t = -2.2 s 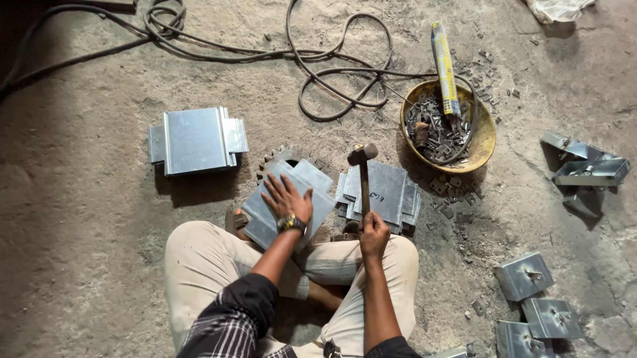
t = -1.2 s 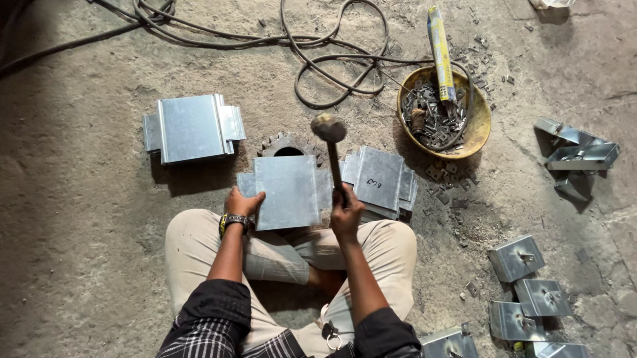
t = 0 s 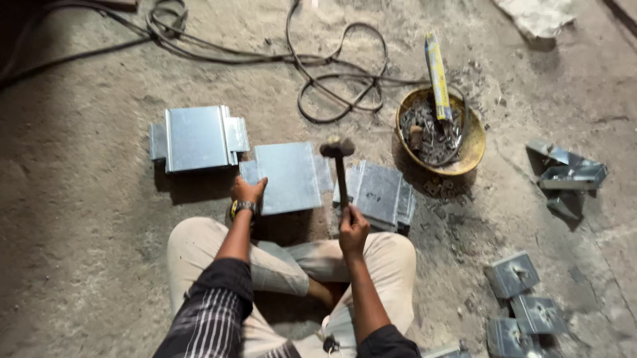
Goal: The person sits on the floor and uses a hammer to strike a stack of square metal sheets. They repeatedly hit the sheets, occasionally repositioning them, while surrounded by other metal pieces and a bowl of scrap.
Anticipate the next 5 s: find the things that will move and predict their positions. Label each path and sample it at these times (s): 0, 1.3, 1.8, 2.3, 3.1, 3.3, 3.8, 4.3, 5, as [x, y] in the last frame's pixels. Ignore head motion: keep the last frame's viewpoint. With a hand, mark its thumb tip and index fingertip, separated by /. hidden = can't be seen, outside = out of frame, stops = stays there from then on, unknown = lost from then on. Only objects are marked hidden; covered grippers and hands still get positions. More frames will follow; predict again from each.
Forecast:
wooden-handled hammer: [340, 176] [349, 202] [333, 225] [328, 236] stops
tabbed square metal sheet: [287, 177] [287, 163] [358, 162] [375, 180] stops
tabbed square metal sheet: [197, 138] [197, 138] [197, 138] [197, 138] [204, 134] [204, 132] [200, 155] [200, 153] [196, 137]
left hand: [266, 177]/[243, 178] [255, 165]/[249, 165] [330, 156]/[327, 160] [246, 154]/[239, 152] [213, 152]/[216, 171] [211, 153]/[215, 172] [201, 165]/[193, 171] [194, 165]/[191, 163] [213, 159]/[218, 169]
right hand: [346, 208]/[340, 208] [352, 223]/[348, 233] [344, 239]/[346, 238] [340, 248]/[343, 247] [341, 248]/[349, 246] [341, 248]/[348, 245] [341, 248]/[346, 245] [340, 253]/[344, 250] [339, 248]/[346, 245]

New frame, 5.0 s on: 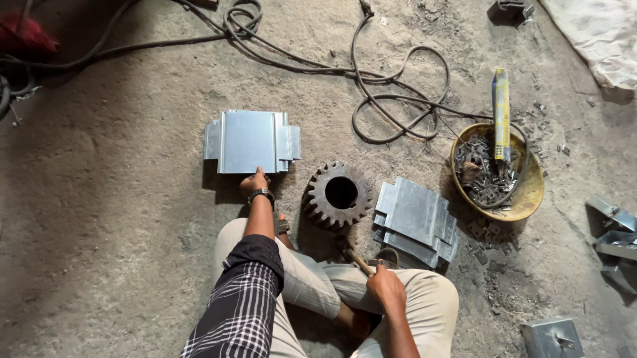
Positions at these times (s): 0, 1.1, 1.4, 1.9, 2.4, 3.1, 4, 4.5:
wooden-handled hammer: [359, 262] [359, 258] [359, 259] [365, 247] [395, 209] [365, 202] [413, 202] [572, 238]
tabbed square metal sheet: [250, 142] [248, 151] [245, 131] [332, 202] [331, 212] stops
left hand: [259, 164]/[261, 174] [248, 165]/[246, 175] [254, 141]/[253, 141] [327, 221]/[325, 216] [324, 220]/[327, 206] [335, 246]/[330, 229] [331, 233]/[328, 183] [330, 233]/[331, 185]
right hand: [370, 275]/[378, 274] [371, 272]/[376, 270] [373, 271]/[375, 269] [371, 256]/[378, 260] [391, 241]/[390, 239] [363, 226]/[365, 227] [401, 231]/[397, 238] [470, 239]/[458, 222]

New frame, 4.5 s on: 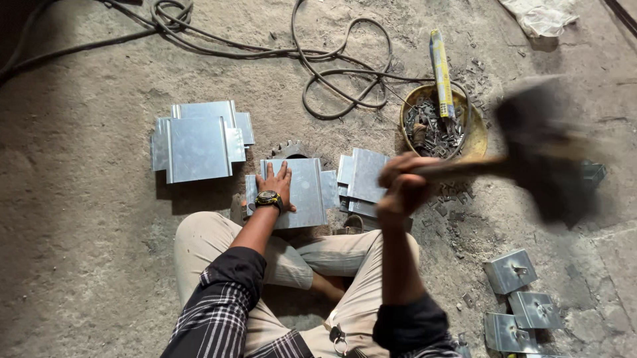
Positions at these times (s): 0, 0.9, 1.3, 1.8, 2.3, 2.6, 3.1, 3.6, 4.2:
wooden-handled hammer: [488, 166] [377, 154] [381, 133] [341, 171] [531, 137] [329, 183] [501, 130] [352, 155] [329, 180]
left hand: [294, 214]/[289, 167] [289, 213]/[287, 168] [291, 215]/[287, 169] [289, 197]/[261, 166] [287, 195]/[257, 165] [287, 194]/[258, 164] [285, 191]/[257, 162] [286, 188]/[258, 158] [286, 185]/[259, 155]
right hand: [410, 184]/[399, 173] [357, 177]/[351, 180] [375, 177]/[365, 185] [341, 190]/[337, 200] [436, 169]/[423, 163] [335, 193]/[332, 200] [420, 166]/[410, 168] [356, 184]/[349, 199] [332, 204]/[331, 211]

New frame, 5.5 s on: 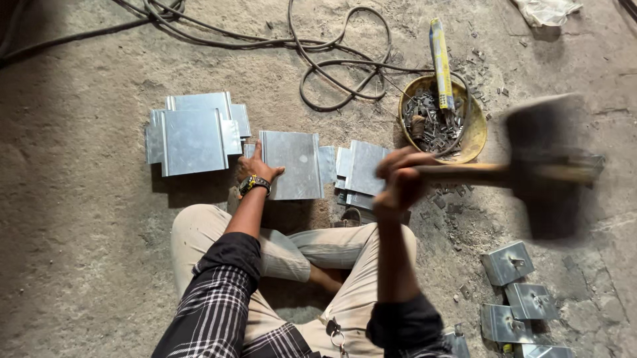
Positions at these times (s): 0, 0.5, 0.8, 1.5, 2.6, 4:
wooden-handled hammer: [488, 174] [427, 135] [405, 164] [435, 166] [375, 149] [346, 161]
tabbed square metal sheet: [291, 165] [292, 161] [293, 161] [292, 158] [293, 155] [292, 146]
left hand: [285, 170]/[258, 142] [285, 167]/[259, 140] [286, 167]/[260, 140] [284, 163]/[259, 137] [286, 160]/[258, 132] [281, 149]/[258, 125]
right hand: [394, 173]/[385, 179] [397, 182]/[382, 183] [372, 181]/[364, 186] [384, 177]/[379, 176] [368, 185]/[360, 194] [353, 196]/[345, 208]

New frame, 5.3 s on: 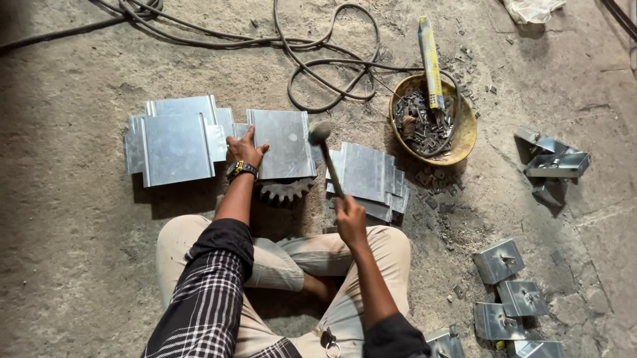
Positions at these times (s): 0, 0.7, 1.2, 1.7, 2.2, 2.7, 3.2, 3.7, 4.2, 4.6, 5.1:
wooden-handled hammer: [328, 164] [341, 172] [364, 169] [480, 186] [351, 174] [329, 185] [328, 182] [330, 178] [331, 181] [324, 186] [344, 177]
tabbed square metal sheet: [281, 144] [282, 143] [282, 143] [281, 146] [281, 146] [275, 142] [274, 144] [275, 149] [277, 150] [278, 151] [280, 159]
left hand: [269, 148]/[253, 127] [269, 149]/[247, 121] [268, 148]/[246, 120] [267, 148]/[242, 118] [267, 148]/[233, 118] [264, 147]/[228, 120] [261, 148]/[224, 121] [261, 150]/[225, 121] [263, 154]/[225, 124] [264, 155]/[227, 124] [266, 161]/[223, 127]
right hand: [337, 201]/[334, 210] [342, 205]/[339, 214] [360, 178]/[357, 180] [417, 186]/[409, 182] [350, 194]/[345, 205] [332, 196]/[332, 203] [329, 196]/[326, 204] [331, 194]/[328, 202] [332, 199]/[328, 208] [327, 201]/[327, 212] [341, 197]/[337, 205]

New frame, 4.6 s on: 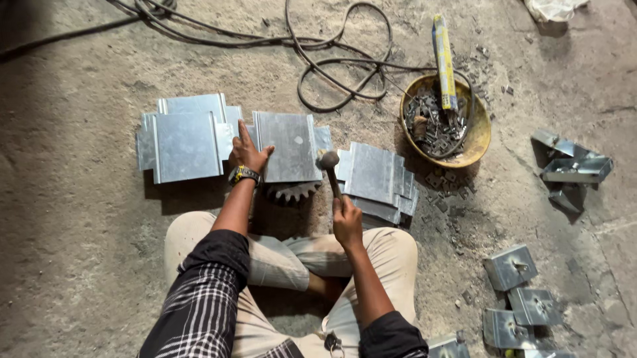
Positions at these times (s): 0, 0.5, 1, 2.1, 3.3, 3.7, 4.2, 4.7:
wooden-handled hammer: [332, 182] [352, 173] [347, 174] [329, 186] [344, 175] [351, 178] [340, 181] [326, 184]
tabbed square metal sheet: [287, 147] [289, 155] [290, 154] [290, 169] [289, 191] stops
left hand: [273, 150]/[237, 120] [275, 157]/[232, 123] [275, 156]/[231, 124] [276, 169]/[233, 135] [273, 193]/[229, 159] [275, 193]/[229, 161] [271, 187]/[227, 159] [272, 188]/[228, 158]
right hand: [335, 198]/[335, 209] [349, 193]/[345, 202] [343, 195]/[338, 203] [335, 192]/[333, 201] [340, 189]/[335, 196] [344, 194]/[342, 205] [337, 200]/[335, 204] [333, 196]/[332, 205]

